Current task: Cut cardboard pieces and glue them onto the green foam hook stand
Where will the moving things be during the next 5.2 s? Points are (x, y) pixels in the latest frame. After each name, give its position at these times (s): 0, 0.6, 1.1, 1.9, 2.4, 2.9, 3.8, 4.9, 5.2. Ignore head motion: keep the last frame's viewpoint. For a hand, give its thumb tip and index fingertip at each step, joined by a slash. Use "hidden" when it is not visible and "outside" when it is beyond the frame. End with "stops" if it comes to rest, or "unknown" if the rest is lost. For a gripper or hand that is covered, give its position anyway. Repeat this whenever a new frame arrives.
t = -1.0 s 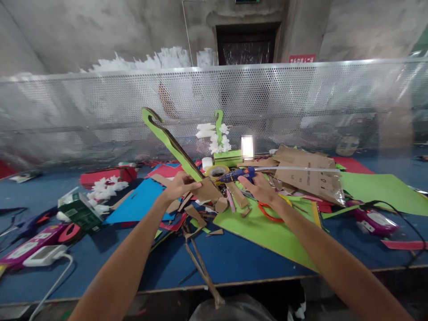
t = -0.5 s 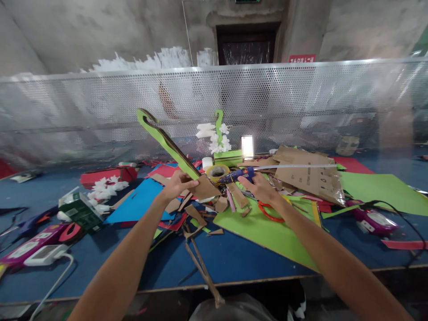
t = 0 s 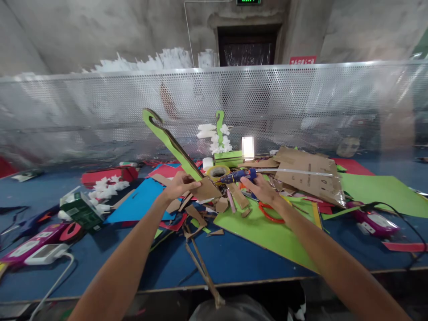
green hook stand with cardboard base: (178, 153) (189, 154) (189, 154) (189, 154) (182, 152) (177, 151) (175, 149) (192, 149) (190, 143)
blue hot glue gun: (243, 176) (246, 174) (245, 173) (244, 171) (243, 175) (243, 175) (245, 176) (251, 182) (250, 182)
right hand: (240, 177)/(245, 190) (240, 175)/(246, 188) (239, 175)/(246, 188) (239, 174)/(246, 188) (239, 177)/(247, 188) (238, 178)/(248, 189) (240, 177)/(251, 190) (249, 189)/(256, 186) (248, 189)/(255, 186)

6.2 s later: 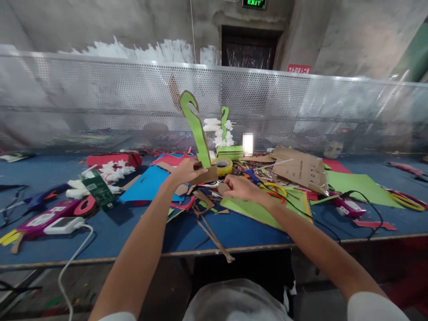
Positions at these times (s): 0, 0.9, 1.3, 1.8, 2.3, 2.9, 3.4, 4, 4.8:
green hook stand with cardboard base: (199, 136) (194, 136) (201, 137) (206, 137) (208, 136) (205, 142) (204, 146) (207, 154) (214, 175)
small brown cardboard piece: (223, 188) (241, 168) (240, 169) (239, 170) (235, 171) (236, 169) (238, 169) stops
left hand: (209, 171)/(206, 171) (219, 168)/(210, 173) (220, 169)/(213, 175) (223, 170)/(214, 175) (225, 170)/(217, 175) (225, 172)/(220, 176) stops
right hand: (224, 194)/(225, 186) (243, 171)/(239, 161) (242, 176)/(237, 163) (238, 179)/(235, 164) (235, 181)/(232, 166) (236, 182)/(234, 162) (236, 181)/(235, 161) (237, 181)/(236, 161) (240, 182)/(239, 159)

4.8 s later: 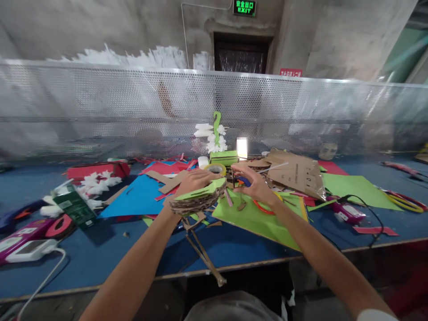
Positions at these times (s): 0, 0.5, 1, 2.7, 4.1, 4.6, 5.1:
green hook stand with cardboard base: (204, 185) (210, 201) hidden (190, 176) hidden (198, 185) (204, 191)
right hand: (231, 191)/(230, 166) (232, 189)/(229, 168) (232, 189)/(232, 161) (240, 179)/(233, 176) (238, 185)/(237, 159) (237, 185)/(233, 165) (237, 186)/(234, 167)

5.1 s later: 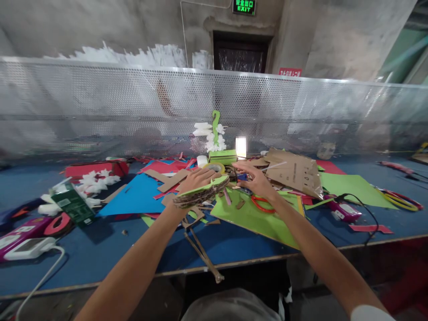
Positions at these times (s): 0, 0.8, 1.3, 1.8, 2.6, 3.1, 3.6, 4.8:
green hook stand with cardboard base: (203, 190) (206, 192) (194, 185) (183, 178) (190, 166) (190, 173) (189, 171) (162, 163)
right hand: (235, 185)/(232, 166) (235, 184)/(232, 165) (235, 184)/(232, 166) (235, 186)/(234, 162) (239, 175)/(234, 172) (234, 180)/(229, 176) (235, 179)/(230, 177) (238, 174)/(235, 173)

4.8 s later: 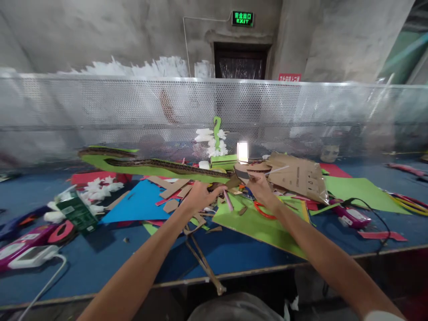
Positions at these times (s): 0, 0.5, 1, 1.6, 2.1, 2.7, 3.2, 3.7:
green hook stand with cardboard base: (164, 169) (184, 182) (206, 196) (201, 190) (198, 183) (196, 176) (180, 175) (174, 182)
small brown cardboard piece: (235, 179) (238, 175) (238, 177) (238, 177) (238, 176) (236, 176) (235, 177) (222, 182)
right hand: (240, 180)/(237, 178) (242, 180)/(237, 165) (239, 184)/(237, 169) (239, 185)/(237, 170) (239, 184)/(236, 169) (240, 179)/(239, 176) (237, 184)/(236, 171) (235, 185)/(232, 177)

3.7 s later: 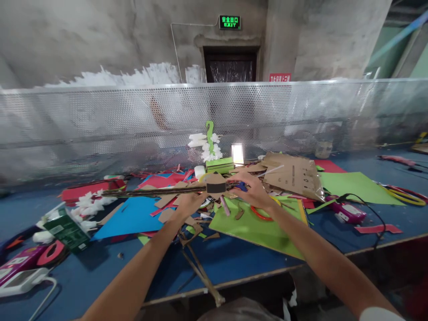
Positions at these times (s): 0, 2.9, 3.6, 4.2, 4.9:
green hook stand with cardboard base: (167, 191) hidden (139, 173) stops
right hand: (229, 190)/(226, 181) (229, 183)/(227, 180) (162, 225)/(165, 212) (164, 227)/(167, 223) (170, 229)/(168, 218)

